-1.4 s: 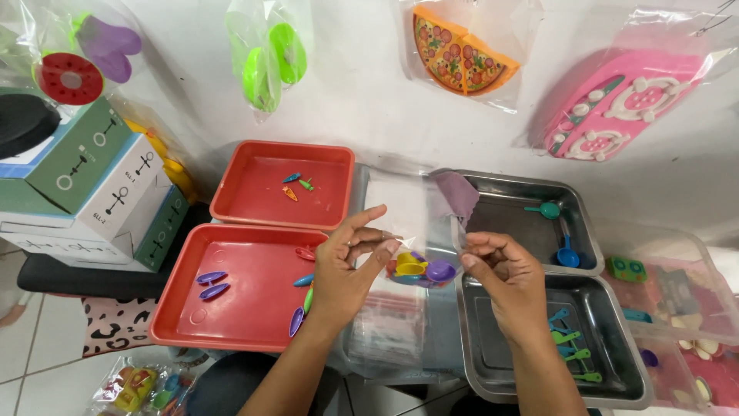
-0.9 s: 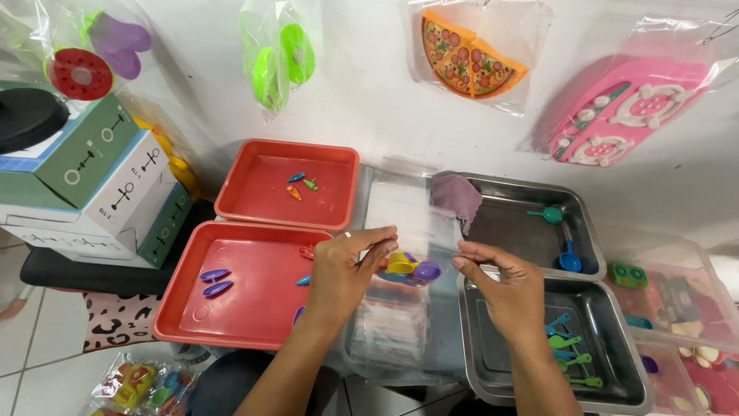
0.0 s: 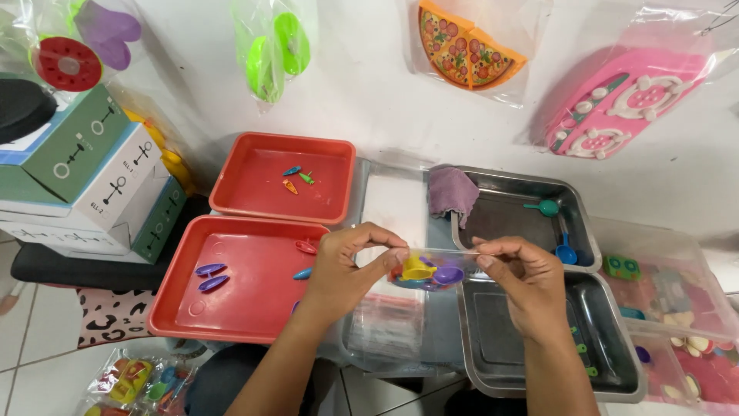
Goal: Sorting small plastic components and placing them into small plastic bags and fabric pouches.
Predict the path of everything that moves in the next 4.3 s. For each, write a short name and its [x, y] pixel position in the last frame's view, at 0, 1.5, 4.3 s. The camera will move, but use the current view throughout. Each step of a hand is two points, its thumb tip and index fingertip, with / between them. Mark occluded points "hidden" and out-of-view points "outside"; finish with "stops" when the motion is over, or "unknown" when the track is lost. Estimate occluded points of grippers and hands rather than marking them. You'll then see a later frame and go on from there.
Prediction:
clear plastic bag of toy kitchenware: [425, 268] [423, 232] outside
left hand: [408, 257]/[407, 248] [429, 264]/[420, 240] outside
right hand: [477, 258]/[481, 250] [445, 290]/[480, 209] [346, 279]/[336, 255]

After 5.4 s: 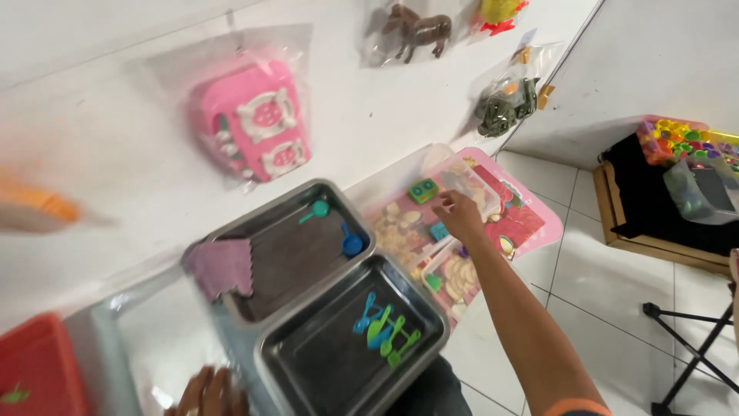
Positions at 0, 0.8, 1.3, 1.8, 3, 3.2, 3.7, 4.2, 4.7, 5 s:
green toy stove: [424, 190] [408, 233] [361, 312] outside outside outside outside outside outside outside
purple cleaning cloth: [222, 267] [222, 267] [222, 267] [183, 320] outside outside outside outside outside outside
right hand: [436, 208]/[441, 199] [420, 232]/[420, 224] [377, 312]/[374, 287] [207, 360]/[205, 321] outside outside outside outside outside outside

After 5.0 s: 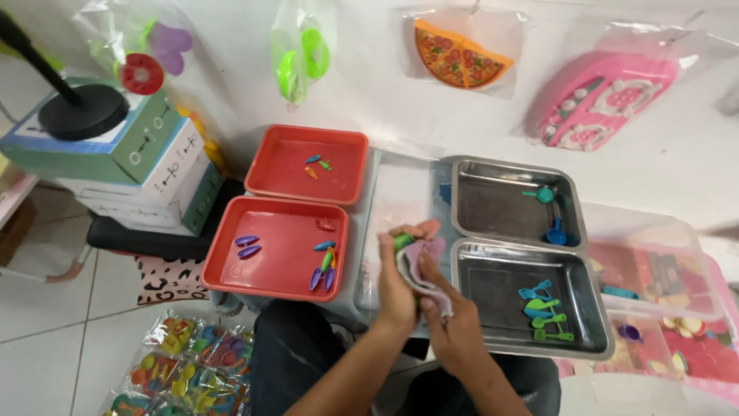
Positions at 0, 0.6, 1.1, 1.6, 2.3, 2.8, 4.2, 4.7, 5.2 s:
green toy stove: [403, 244] [401, 250] [399, 255] [434, 283] [429, 249] [425, 294] [427, 251] [409, 255] [407, 251]
purple cleaning cloth: [423, 272] [428, 270] [410, 295] [469, 256] [424, 278] [435, 262] [423, 300] [417, 295] [416, 289]
left hand: [380, 239]/[419, 236] [394, 241]/[440, 236] [364, 225]/[410, 222] [419, 263]/[452, 272] [403, 262]/[423, 252] [413, 268]/[435, 261] [402, 251]/[438, 248] [381, 248]/[423, 249] [382, 249]/[417, 250]
right hand: [423, 299]/[420, 264] [421, 301]/[422, 264] [424, 322]/[411, 285] [465, 274]/[466, 262] [426, 290]/[427, 269] [448, 284]/[437, 254] [435, 320]/[411, 288] [427, 320]/[415, 290] [425, 312]/[411, 286]

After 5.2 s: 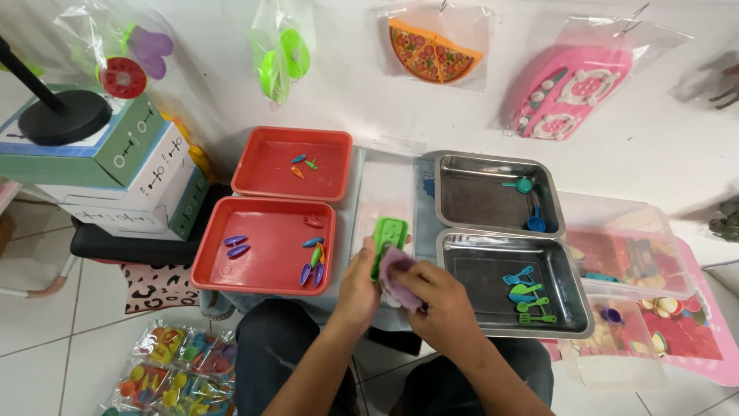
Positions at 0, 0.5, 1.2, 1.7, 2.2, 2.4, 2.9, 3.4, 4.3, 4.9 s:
purple cleaning cloth: [398, 278] [392, 264] [427, 230] [319, 237] [338, 229] [346, 225] [377, 215] [374, 220] [371, 216] [393, 219]
small purple toy pot: [612, 315] [612, 315] [612, 315] [606, 323] [602, 328] [624, 310] [389, 200] [397, 210] [382, 235] [410, 213]
left hand: [364, 242]/[399, 241] [370, 248]/[398, 245] [384, 211]/[388, 194] [357, 199]/[359, 185] unknown
right hand: [408, 300]/[393, 275] [394, 289]/[387, 266] [449, 223]/[444, 212] [609, 291]/[610, 289] [610, 327]/[609, 333] [612, 310]/[623, 312] [384, 220]/[390, 193] [382, 230]/[391, 193] [389, 241]/[380, 217] [400, 236]/[407, 199]

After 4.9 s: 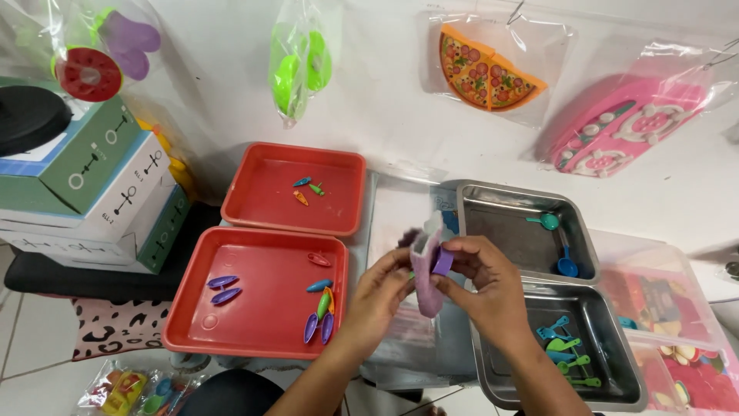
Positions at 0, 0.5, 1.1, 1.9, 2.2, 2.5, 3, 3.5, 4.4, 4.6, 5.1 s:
purple cleaning cloth: [425, 268] [415, 289] [419, 293] [423, 287] [397, 267] [369, 243] [343, 230] [374, 246] [428, 280] [431, 284] [445, 281]
small purple toy pot: [442, 261] [430, 281] [432, 271] [439, 279] [466, 243] [448, 281] [432, 295] stops
teal toy pan: [548, 221] [548, 221] [548, 221] [548, 221] [548, 221] [548, 221] [548, 221] [543, 218] [450, 255] [456, 260] [451, 255]
left hand: [399, 270]/[422, 252] [411, 276]/[422, 267] [410, 280]/[425, 269] [420, 285]/[433, 269] [373, 246]/[404, 252] [340, 222]/[373, 234] [330, 224]/[341, 219] [366, 239]/[385, 243] [431, 291]/[442, 267] [420, 286]/[441, 272] [444, 297]/[453, 265]
right hand: [432, 287]/[443, 247] [422, 308]/[422, 266] [423, 297]/[423, 254] [433, 312]/[431, 263] [457, 266]/[466, 221] [449, 296]/[442, 264] [495, 258]/[499, 239] [545, 223]/[549, 215] [447, 272]/[445, 243] [453, 279]/[455, 244] [453, 272]/[450, 240]

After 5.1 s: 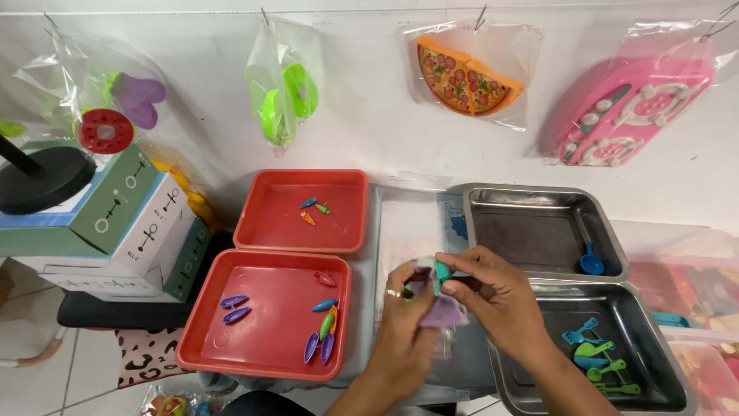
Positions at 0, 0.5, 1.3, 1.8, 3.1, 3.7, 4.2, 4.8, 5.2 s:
purple cleaning cloth: [436, 300] [405, 290] [426, 320] [426, 292] [371, 265] [377, 269] [419, 284] [431, 308] [430, 318]
teal toy pan: [441, 274] [447, 274] [445, 285] [468, 272] [434, 277] [434, 277] hidden hidden hidden
green toy utensil set: [604, 367] [604, 367] [604, 367] [604, 367] [604, 367] [592, 362] [524, 321] [456, 320] [456, 326]
left hand: [436, 317]/[444, 283] [387, 283]/[406, 278] [422, 291]/[433, 297] [392, 281]/[428, 285] [361, 261]/[372, 256] [368, 263]/[379, 259] [395, 284]/[411, 290] [436, 299]/[437, 318] [435, 297]/[436, 321]
right hand: [445, 291]/[438, 258] [442, 293]/[453, 257] [448, 315]/[437, 268] [466, 293]/[464, 253] [607, 328]/[594, 308] [618, 345]/[604, 337] [532, 296]/[527, 278] [458, 286]/[452, 273] [450, 294]/[438, 281]

